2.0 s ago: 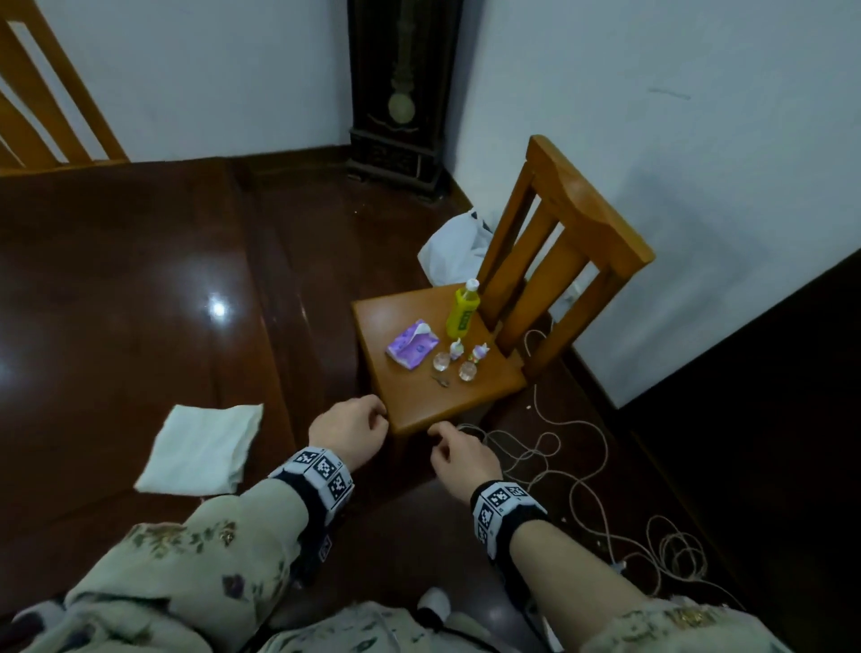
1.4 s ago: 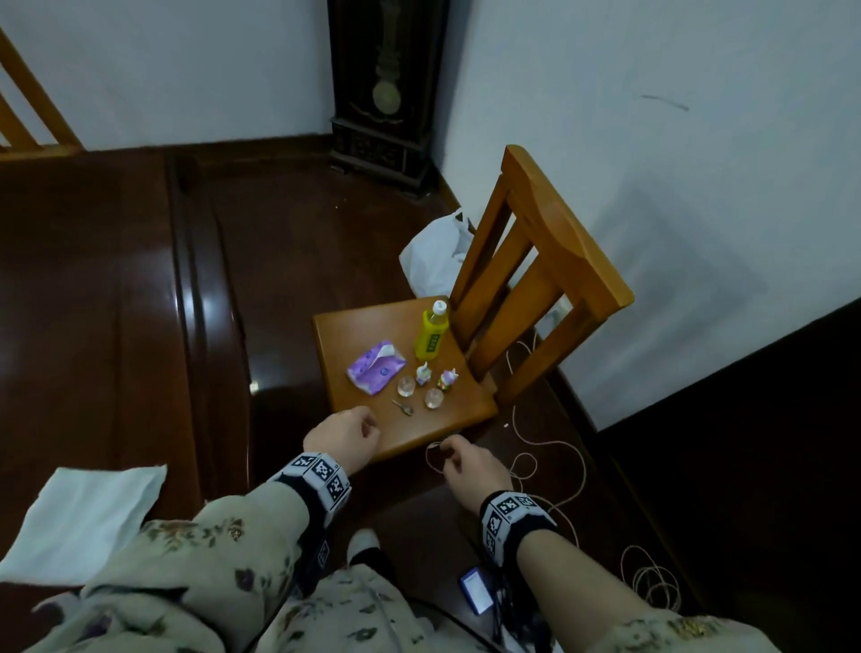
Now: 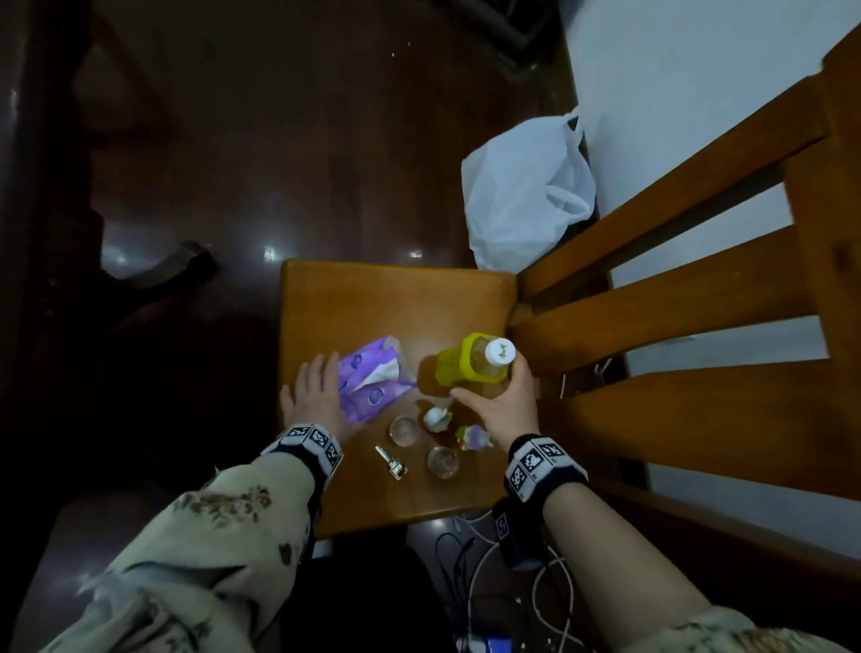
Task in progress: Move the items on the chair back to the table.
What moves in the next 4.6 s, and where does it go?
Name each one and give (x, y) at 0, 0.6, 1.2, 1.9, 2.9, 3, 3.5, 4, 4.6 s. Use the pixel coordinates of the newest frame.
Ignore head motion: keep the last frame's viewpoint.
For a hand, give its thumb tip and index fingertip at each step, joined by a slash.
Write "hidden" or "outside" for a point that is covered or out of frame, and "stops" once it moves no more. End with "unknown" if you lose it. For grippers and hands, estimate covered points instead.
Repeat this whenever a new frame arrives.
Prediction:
purple tissue pack: (374, 380) (379, 376) (342, 330) hidden hidden hidden hidden hidden outside
yellow-green drink bottle: (472, 362) (473, 361) (476, 339) hidden hidden hidden hidden hidden outside
left hand: (370, 423)/(332, 350) (371, 418)/(347, 359) (327, 408)/(284, 328) unknown
right hand: (450, 393)/(496, 350) (445, 380)/(475, 349) (425, 389)/(470, 321) unknown

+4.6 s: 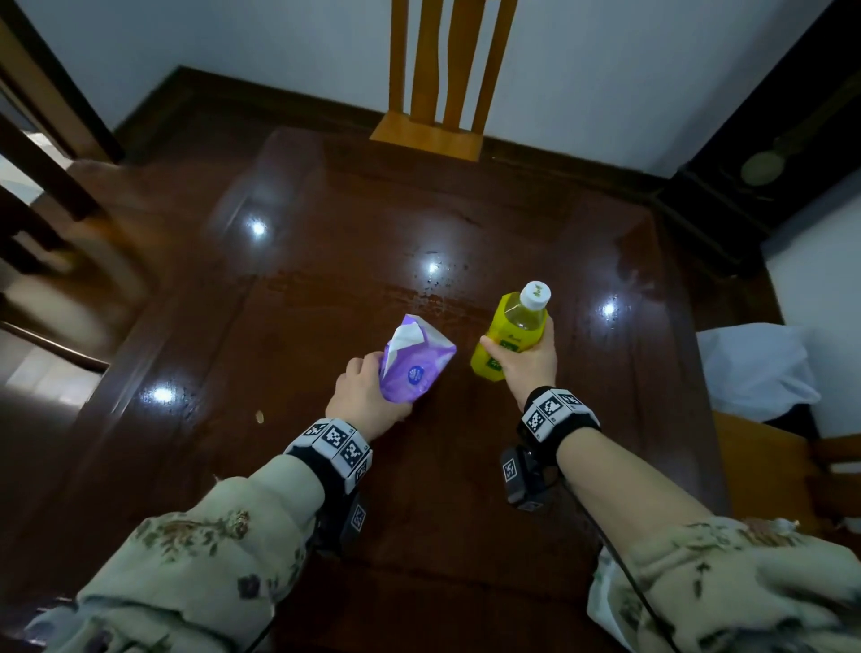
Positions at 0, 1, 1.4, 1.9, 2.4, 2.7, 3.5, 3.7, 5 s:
purple tissue pack: (416, 358) (401, 368) stops
small clear glass: (754, 529) (754, 529) (754, 529) (754, 529) (754, 529) (754, 529) (754, 529) (754, 529) outside
small clear glass: (785, 561) (785, 561) (785, 561) (785, 561) (785, 561) (785, 561) (785, 561) (785, 561) outside
left hand: (411, 406)/(381, 356) (505, 475)/(505, 426) outside/(736, 611) outside outside outside (790, 551)/(761, 514) (770, 544)/(752, 509) outside
right hand: (481, 338)/(521, 307) (585, 492)/(627, 443) outside/(844, 634) outside outside outside (811, 578)/(800, 552) (787, 573)/(781, 550) outside

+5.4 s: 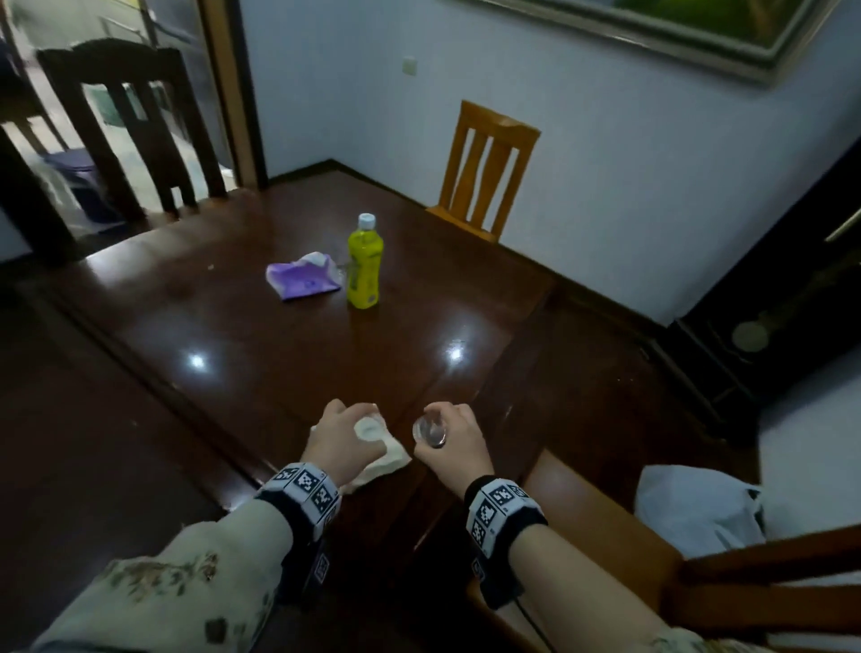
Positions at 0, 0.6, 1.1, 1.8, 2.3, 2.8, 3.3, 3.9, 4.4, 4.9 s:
purple tissue pack: (304, 276) (304, 276) (304, 276) (304, 276) (315, 272) (326, 261) stops
small clear glass: (367, 429) (211, 388) (216, 315) (258, 297) (292, 277) (302, 260) (277, 276) stops
small clear glass: (430, 431) (298, 390) (297, 323) (301, 306) (311, 292) (321, 279) (302, 293) stops
left hand: (379, 442)/(380, 414) (224, 397)/(223, 372) (224, 322)/(227, 308) (256, 306)/(271, 298) (291, 281)/(303, 275) (304, 264)/(313, 257) (275, 282)/(289, 275) (276, 267)/(289, 257) (279, 300)/(297, 287) (367, 484)/(396, 467)
right hand: (417, 445)/(419, 413) (279, 400)/(297, 379) (279, 324)/(297, 318) (285, 305)/(307, 303) (299, 287)/(318, 289) (312, 274)/(328, 273) (290, 292)/(308, 287) (288, 298)/(318, 281) (286, 344)/(312, 332) (361, 569)/(392, 546)

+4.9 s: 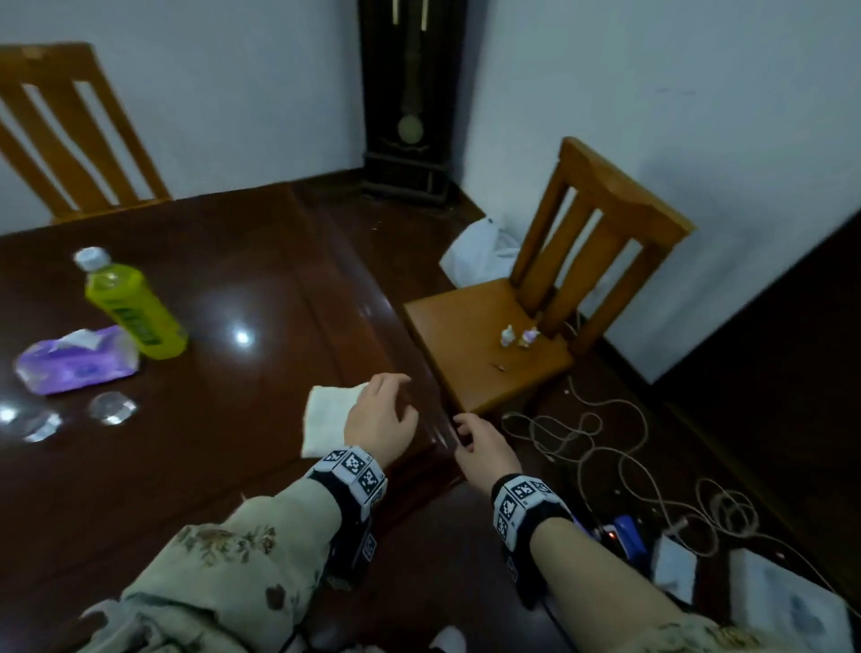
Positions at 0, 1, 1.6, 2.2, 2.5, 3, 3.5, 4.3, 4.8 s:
white bunny figurine: (507, 337) (507, 337) (507, 337) (507, 337) (509, 335) (512, 345) (499, 298) (334, 423) (240, 513)
purple bunny figurine: (529, 337) (529, 337) (529, 337) (529, 337) (529, 336) (531, 343) (523, 294) (360, 387) (285, 445)
left hand: (409, 405)/(408, 377) (549, 315)/(545, 307) (534, 287)/(529, 284) (514, 311)/(500, 306) (517, 331)/(506, 322) (515, 337)/(508, 335) (508, 290)/(499, 288) (351, 412)/(332, 413) (255, 502)/(239, 512)
right hand: (459, 444)/(453, 416) (591, 359)/(580, 350) (580, 312)/(568, 308) (540, 319)/(537, 313) (526, 337)/(528, 329) (527, 339)/(530, 337) (521, 291)/(516, 286) (359, 397)/(351, 385) (277, 458)/(267, 436)

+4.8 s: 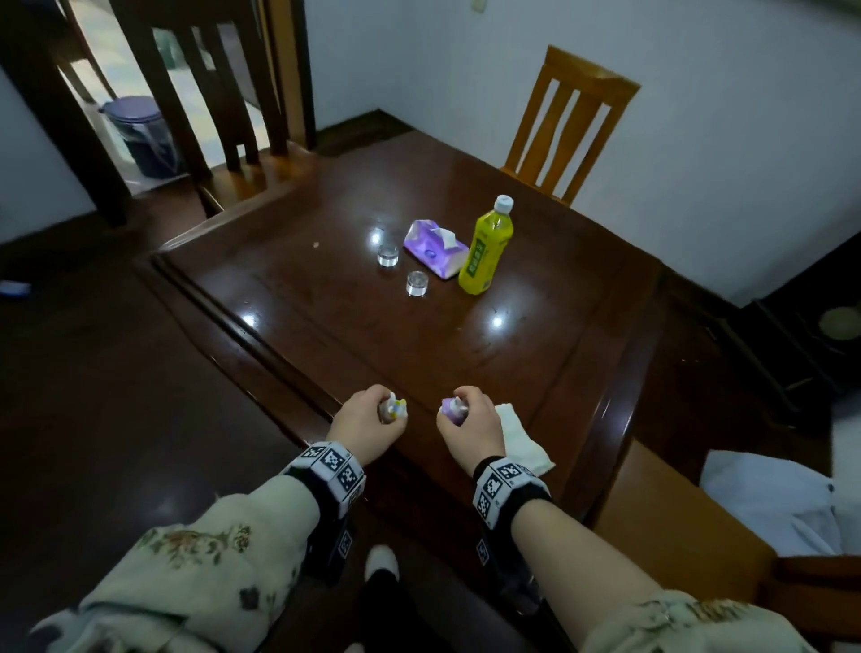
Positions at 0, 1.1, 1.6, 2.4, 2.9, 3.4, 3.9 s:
white bunny figurine: (393, 408) (411, 297) (468, 300) (476, 298) stops
purple bunny figurine: (453, 409) (481, 324) (518, 313) (520, 304) stops
left hand: (405, 414)/(394, 407) (419, 300)/(407, 297) (475, 294)/(475, 291) (467, 304)/(468, 283) (462, 319)/(466, 304) (509, 432)/(499, 434) outside
right hand: (442, 410)/(453, 391) (474, 316)/(487, 314) (509, 306)/(522, 303) (513, 317)/(531, 290) (511, 356)/(537, 323) (510, 494)/(543, 461) outside

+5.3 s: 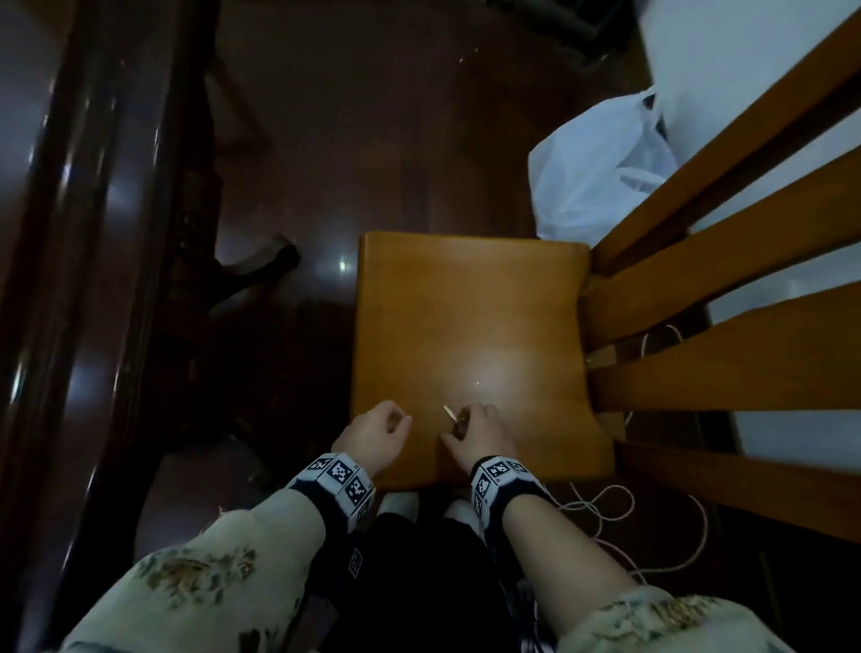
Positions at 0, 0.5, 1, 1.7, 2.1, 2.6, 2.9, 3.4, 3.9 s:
metal key with ring: (453, 419) (462, 422) (286, 508) outside hidden outside outside outside outside
left hand: (411, 412)/(407, 419) (420, 412)/(417, 422) (334, 390)/(330, 463) outside unknown
right hand: (444, 433)/(464, 413) (456, 433)/(456, 429) (338, 431)/(335, 410) outside outside outside outside outside outside

